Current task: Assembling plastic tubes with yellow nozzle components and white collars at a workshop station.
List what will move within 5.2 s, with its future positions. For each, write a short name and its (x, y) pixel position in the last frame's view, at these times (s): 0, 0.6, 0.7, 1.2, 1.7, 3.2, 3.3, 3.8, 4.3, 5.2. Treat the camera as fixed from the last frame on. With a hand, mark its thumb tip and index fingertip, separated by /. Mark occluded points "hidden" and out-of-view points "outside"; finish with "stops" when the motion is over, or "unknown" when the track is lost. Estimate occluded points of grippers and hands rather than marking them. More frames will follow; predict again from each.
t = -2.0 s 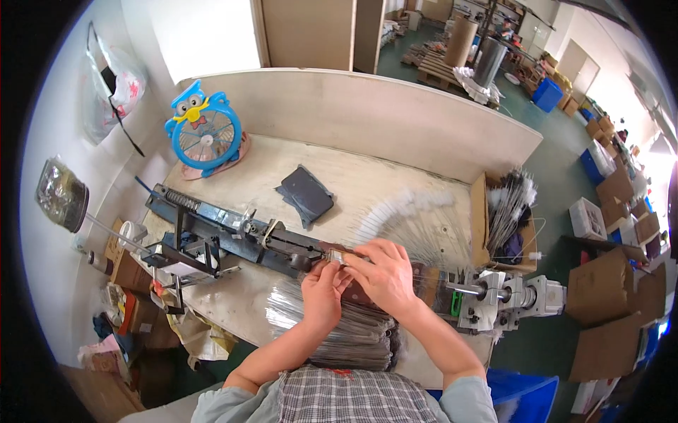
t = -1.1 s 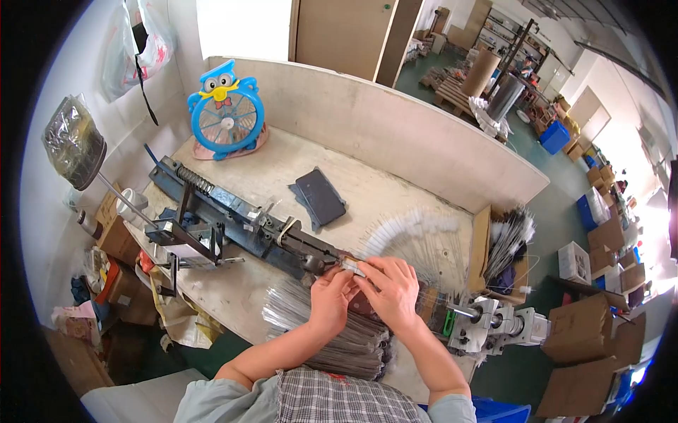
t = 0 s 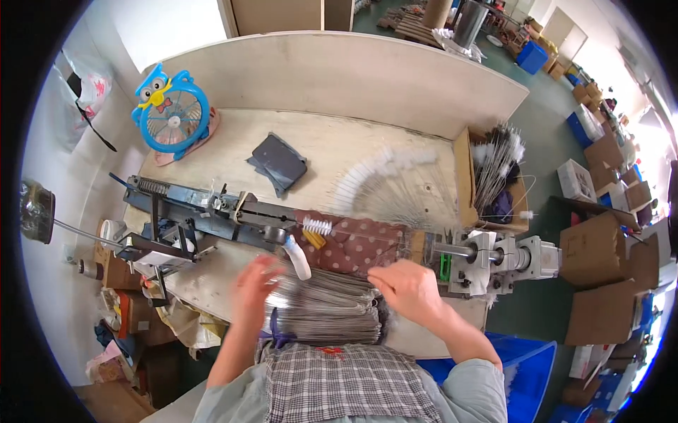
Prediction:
yellow bristle clamp tool: (314, 238) (314, 238) (314, 238) (314, 238) (314, 238) (314, 238) (314, 238) (314, 238) (314, 238) (326, 262)
white-wrapped lever handle: (298, 259) (298, 259) (298, 259) (269, 257) (301, 261) (276, 258) (252, 254) (243, 247) (303, 262) (294, 261)
wire brush stem: hidden hidden hidden (341, 288) (444, 137) (371, 233) (367, 235) (362, 236) (361, 237) (357, 238)
left hand: (260, 268)/(263, 254) (174, 287)/(183, 286) (215, 274)/(222, 273) (267, 236)/(276, 252) (380, 278)/(383, 272) (298, 255)/(315, 265) (267, 247)/(284, 256) (246, 229)/(266, 249) (306, 247)/(313, 254) (202, 257)/(211, 261)
right hand: (376, 281)/(376, 274) (385, 298)/(385, 292) (389, 296)/(386, 290) (391, 292)/(384, 282) (465, 223)/(462, 216) (317, 229)/(318, 225) (305, 228)/(307, 225) (305, 227)/(310, 228) (330, 235)/(327, 224) (336, 266)/(342, 258)

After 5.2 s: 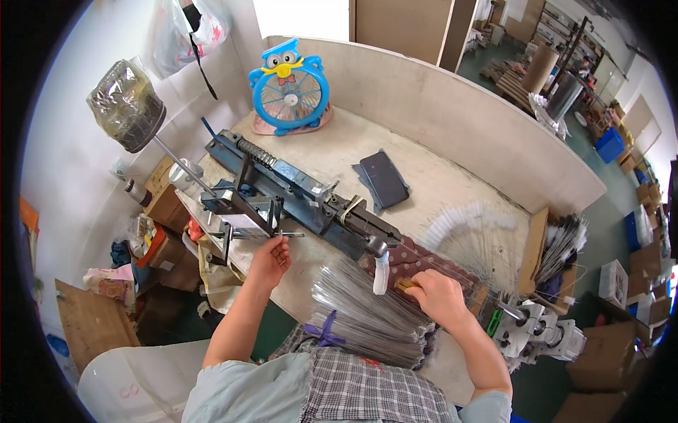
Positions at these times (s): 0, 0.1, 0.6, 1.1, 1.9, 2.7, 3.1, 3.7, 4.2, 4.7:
yellow bristle clamp tool: (405, 284) (411, 290) (448, 281) (434, 251) (414, 256) (412, 246) (414, 248) (412, 251) (403, 262) (403, 262)
tuft of white bristles: hidden hidden (444, 269) (414, 250) (410, 248) (412, 249) (413, 251) (424, 258) stops
left hand: (277, 235)/(283, 242) (280, 237)/(284, 241) (432, 273)/(435, 277) (403, 256)/(407, 259) (389, 248)/(405, 253) (403, 255)/(407, 254) (407, 258)/(411, 254) (378, 244)/(404, 256) (316, 255)/(319, 249) (210, 246)/(222, 247)
right hand: (410, 290)/(417, 285) (416, 294)/(422, 289) (455, 285)/(456, 275) (444, 259)/(447, 254) (409, 262)/(417, 243) (421, 267)/(422, 252) (422, 267)/(427, 252) (433, 281)/(436, 273) (427, 319)/(430, 308) (431, 330)/(429, 325)

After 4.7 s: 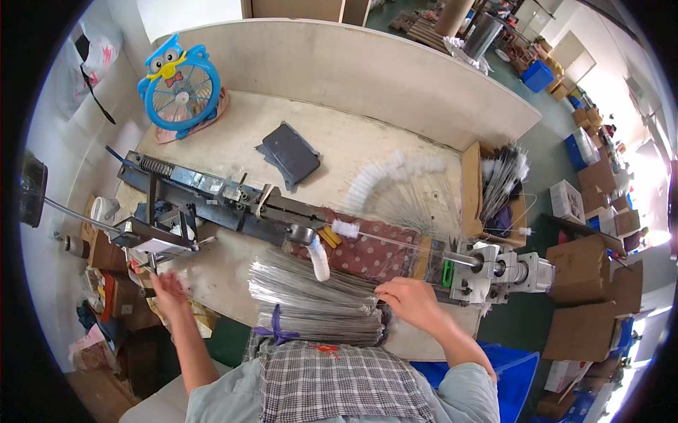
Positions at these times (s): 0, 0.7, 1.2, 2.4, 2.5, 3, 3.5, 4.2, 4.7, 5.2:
yellow bristle clamp tool: (329, 237) (329, 237) (329, 237) (329, 237) (329, 237) (328, 236) (331, 252) (371, 241) (338, 219) (337, 227)
white-wrapped lever handle: (319, 260) (269, 240) (318, 257) (318, 257) (319, 254) (301, 248) (305, 254) (305, 254) hidden hidden
wire brush stem: hidden (350, 299) (457, 160) (382, 237) (384, 236) (378, 236) stops
tuft of white bristles: (345, 228) (345, 228) (347, 244) hidden hidden hidden hidden hidden hidden hidden
tuft of white bristles: hidden hidden hidden hidden hidden hidden hidden (362, 228) (329, 220) (329, 220)
left hand: (150, 275)/(161, 272) (263, 236)/(287, 247) (406, 252)/(406, 247) (323, 254)/(306, 264) (322, 255)/(303, 262) (318, 261)/(304, 253) (198, 244)/(207, 247) (358, 237)/(364, 238) (324, 227)/(330, 232) (308, 222)/(329, 222)
right hand: (383, 297)/(379, 293) (397, 292)/(394, 287) (458, 235)/(455, 227) (324, 225)/(325, 223) (328, 223)/(329, 220) (327, 242)/(329, 233) (336, 256)/(341, 247) (382, 245)/(381, 233) (345, 223)/(347, 219) (331, 232)/(335, 213)

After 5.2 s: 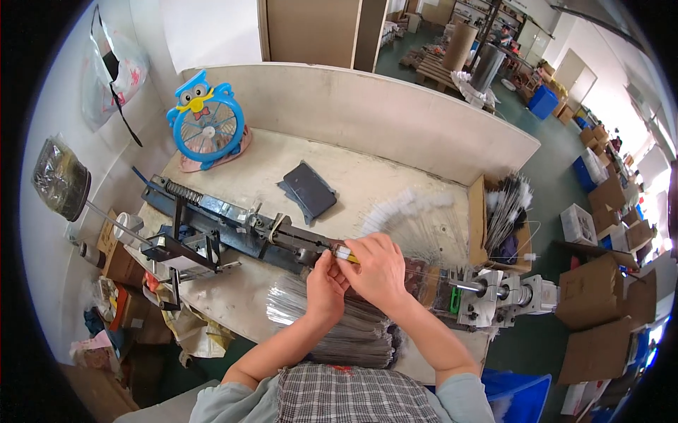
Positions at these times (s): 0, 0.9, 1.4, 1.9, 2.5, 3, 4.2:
left hand: (324, 252)/(343, 253) (338, 260)/(344, 255) (344, 258)/(349, 253) (337, 258)/(345, 258) (328, 254)/(345, 253) (322, 262)/(344, 261) (340, 281)/(339, 277)
right hand: (345, 261)/(349, 244) (358, 266)/(356, 252) (357, 265)/(353, 250) (355, 264)/(355, 251) (366, 264)/(370, 250) (378, 278)/(379, 272) (404, 317)/(404, 314)

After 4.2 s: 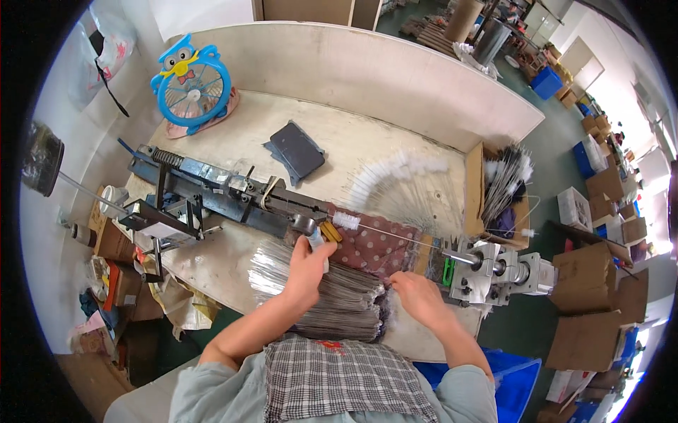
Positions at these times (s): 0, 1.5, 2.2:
white-wrapped lever handle: (318, 249) (255, 225) (319, 249)
left hand: (328, 247)/(327, 242) (333, 263)/(335, 256) (318, 249)/(311, 254)
right hand: (395, 288)/(395, 284) (369, 235)/(372, 230) (331, 218)/(332, 213)

